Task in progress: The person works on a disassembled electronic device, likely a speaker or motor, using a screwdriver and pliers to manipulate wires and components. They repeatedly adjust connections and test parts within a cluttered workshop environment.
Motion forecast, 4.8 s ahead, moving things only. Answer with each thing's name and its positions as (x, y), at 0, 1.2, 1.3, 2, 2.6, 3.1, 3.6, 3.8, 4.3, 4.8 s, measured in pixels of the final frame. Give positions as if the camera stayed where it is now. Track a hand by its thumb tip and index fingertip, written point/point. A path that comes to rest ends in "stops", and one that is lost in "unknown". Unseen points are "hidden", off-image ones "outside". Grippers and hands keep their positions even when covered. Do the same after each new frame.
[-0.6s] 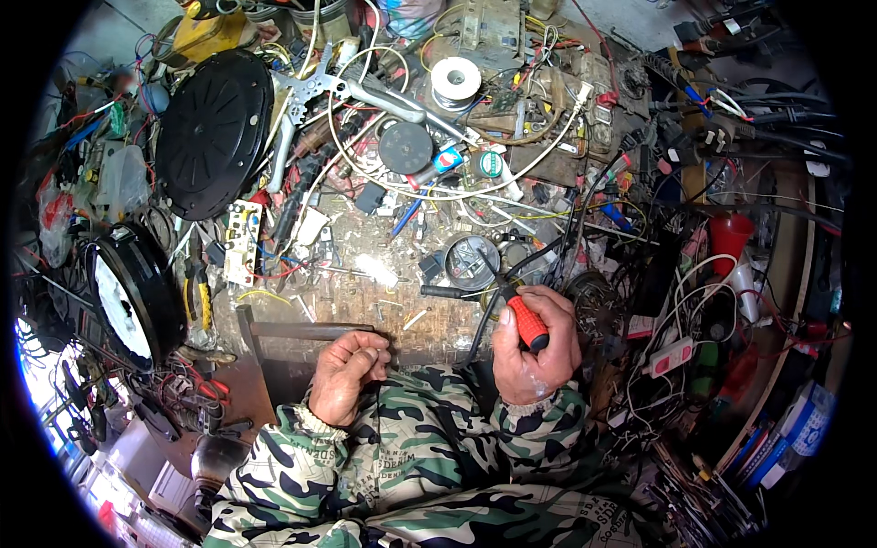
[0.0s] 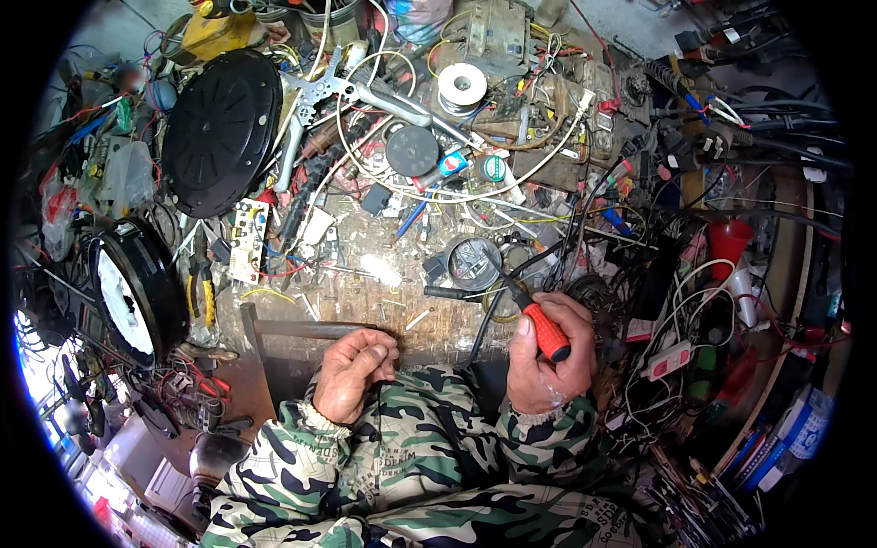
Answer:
red and black handled screwdriver: (540, 325) (244, 533) (245, 534) (226, 528) (222, 523) (186, 506) (189, 498) (188, 497) (185, 493) (193, 495)
left hand: (380, 346)/(390, 343) (232, 526)/(248, 527) (236, 529)/(251, 529) (235, 525)/(246, 525) (229, 518)/(230, 512) (224, 514)/(224, 509) (225, 516)/(222, 510) stops
right hand: (517, 319)/(546, 301) (251, 532)/(232, 523) (254, 534)/(236, 526) (234, 528)/(224, 525) (227, 516)/(215, 520) (202, 520)/(185, 500) (194, 502)/(182, 493) (195, 502)/(181, 493) (187, 494)/(180, 488) (190, 493)/(184, 488)

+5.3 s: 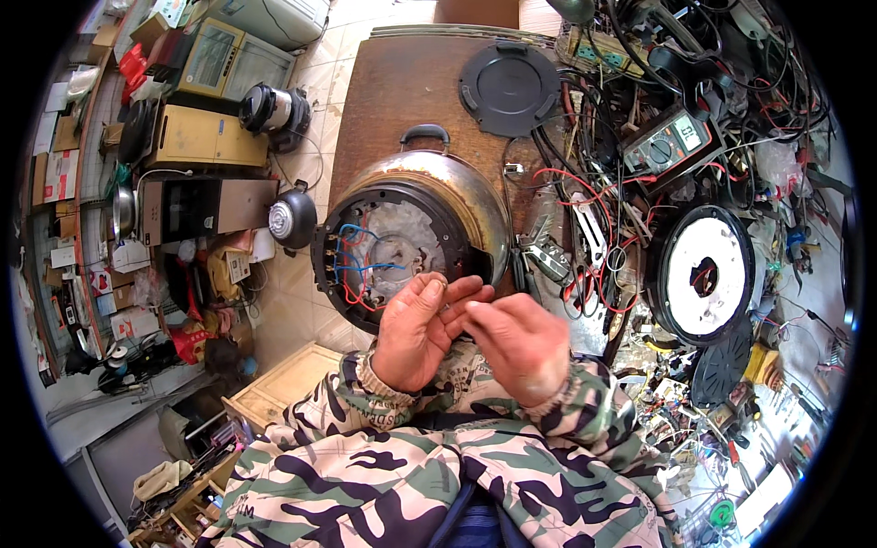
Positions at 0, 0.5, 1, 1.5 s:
left hand: (432, 283)/(444, 281) (437, 296)/(451, 296) (418, 277)/(420, 273) (423, 272)/(425, 270)
right hand: (482, 330)/(478, 310) (461, 346)/(456, 320) (474, 265)/(481, 257) (470, 267)/(473, 255)

